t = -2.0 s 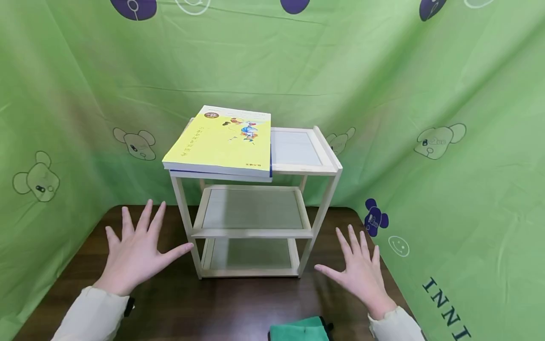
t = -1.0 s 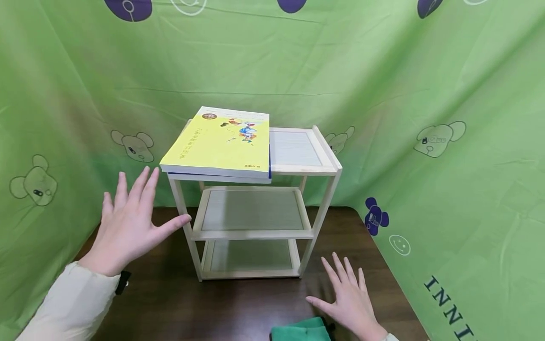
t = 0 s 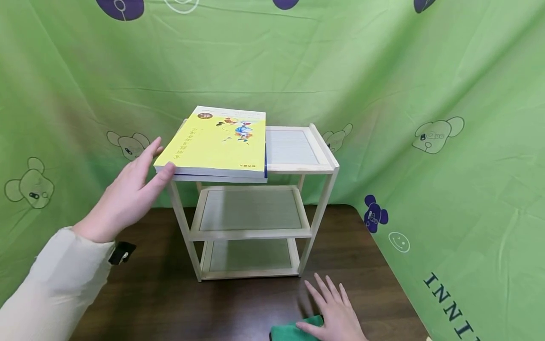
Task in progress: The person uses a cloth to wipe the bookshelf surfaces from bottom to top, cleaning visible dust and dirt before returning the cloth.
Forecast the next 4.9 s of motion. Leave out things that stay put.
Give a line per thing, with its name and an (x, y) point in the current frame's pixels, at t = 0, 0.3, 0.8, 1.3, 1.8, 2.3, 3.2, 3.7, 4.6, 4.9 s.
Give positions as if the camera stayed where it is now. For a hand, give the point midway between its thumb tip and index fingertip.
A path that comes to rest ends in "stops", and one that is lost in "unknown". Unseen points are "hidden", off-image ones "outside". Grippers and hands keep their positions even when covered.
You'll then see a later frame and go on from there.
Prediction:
green cleaning cloth: (296, 332) (296, 332) (296, 332) (296, 332) (296, 332) (286, 329) (284, 327) (284, 324) (272, 287) (267, 277)
left hand: (167, 150) (171, 139) (176, 125) (180, 118) (183, 118) (186, 123) (191, 126) stops
right hand: (307, 305) (302, 316) (299, 327) (292, 335) (292, 339) (291, 340) (289, 339) (288, 334) (279, 293) (274, 283)

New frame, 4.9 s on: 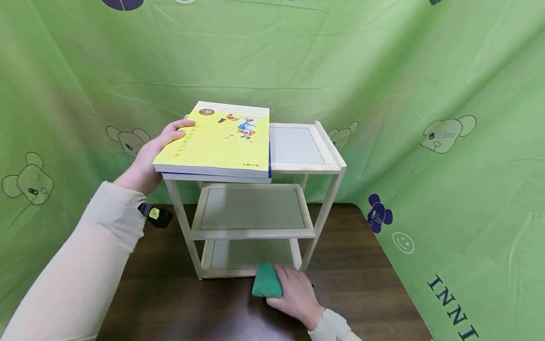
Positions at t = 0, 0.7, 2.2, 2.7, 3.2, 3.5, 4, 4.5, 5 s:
green cleaning cloth: (270, 282) (260, 261) (263, 262) (261, 262) (260, 261) (256, 262) (248, 262) (239, 264) (231, 264)
right hand: (276, 284) (265, 262) (270, 264) (269, 263) (266, 263) (262, 264) (254, 265) (244, 266) (237, 265)

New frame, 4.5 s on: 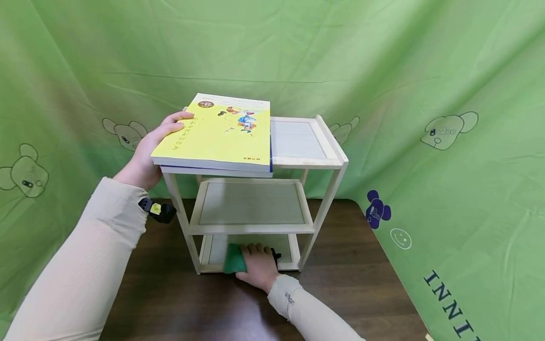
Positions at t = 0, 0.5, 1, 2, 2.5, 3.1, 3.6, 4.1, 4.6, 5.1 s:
green cleaning cloth: (238, 260) (229, 259) (223, 259) (231, 260) (238, 258) (248, 252) (255, 249) (257, 247) (254, 248) (250, 250)
right hand: (243, 261) (236, 260) (224, 262) (233, 264) (242, 262) (252, 255) (262, 251) (267, 249) (263, 251) (256, 252)

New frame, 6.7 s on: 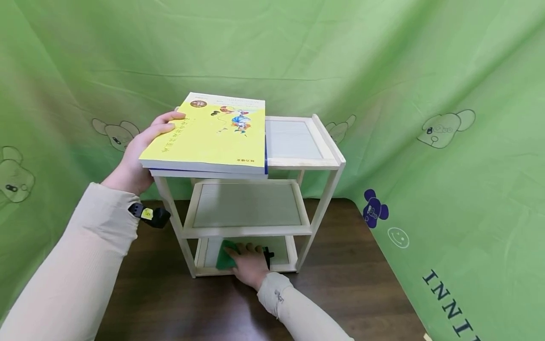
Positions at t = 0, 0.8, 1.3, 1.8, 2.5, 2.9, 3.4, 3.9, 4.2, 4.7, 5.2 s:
green cleaning cloth: (228, 256) (225, 256) (226, 256) (231, 253) (241, 249) (248, 246) (256, 243) (262, 242) (260, 242) (259, 245) (257, 247)
right hand: (230, 259) (228, 260) (229, 260) (236, 255) (248, 250) (258, 247) (270, 244) (275, 243) (274, 244) stops

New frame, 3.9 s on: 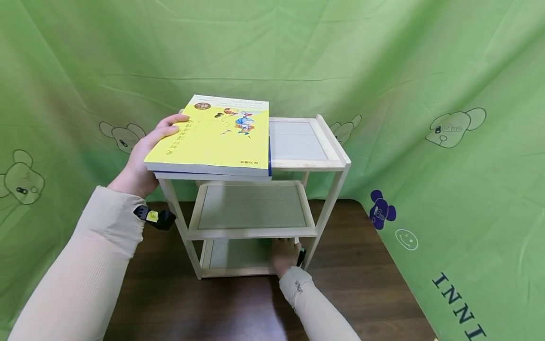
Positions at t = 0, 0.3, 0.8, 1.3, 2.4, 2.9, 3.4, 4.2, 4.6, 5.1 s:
green cleaning cloth: (267, 243) (265, 244) (264, 246) (262, 248) (261, 252) (254, 256) (248, 258) (233, 263) (226, 268) (215, 274)
right hand: (280, 245) (279, 246) (277, 244) (275, 247) (270, 256) (261, 260) (253, 263) (237, 266) (229, 271) (218, 279)

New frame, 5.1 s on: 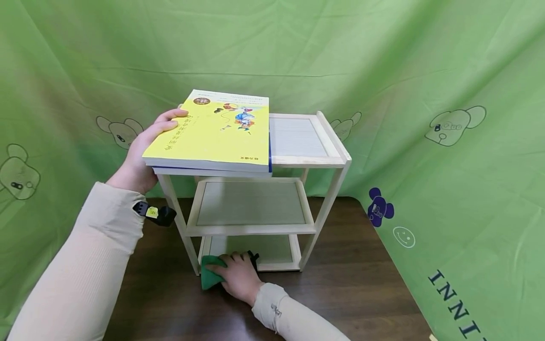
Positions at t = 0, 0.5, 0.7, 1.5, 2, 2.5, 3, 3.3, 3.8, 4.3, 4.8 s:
green cleaning cloth: (214, 271) (216, 269) (218, 268) (223, 268) (224, 268) (232, 267) (240, 266) stops
right hand: (216, 275) (219, 273) (220, 273) (225, 271) (226, 272) (235, 272) (244, 271) (245, 273) (247, 273) stops

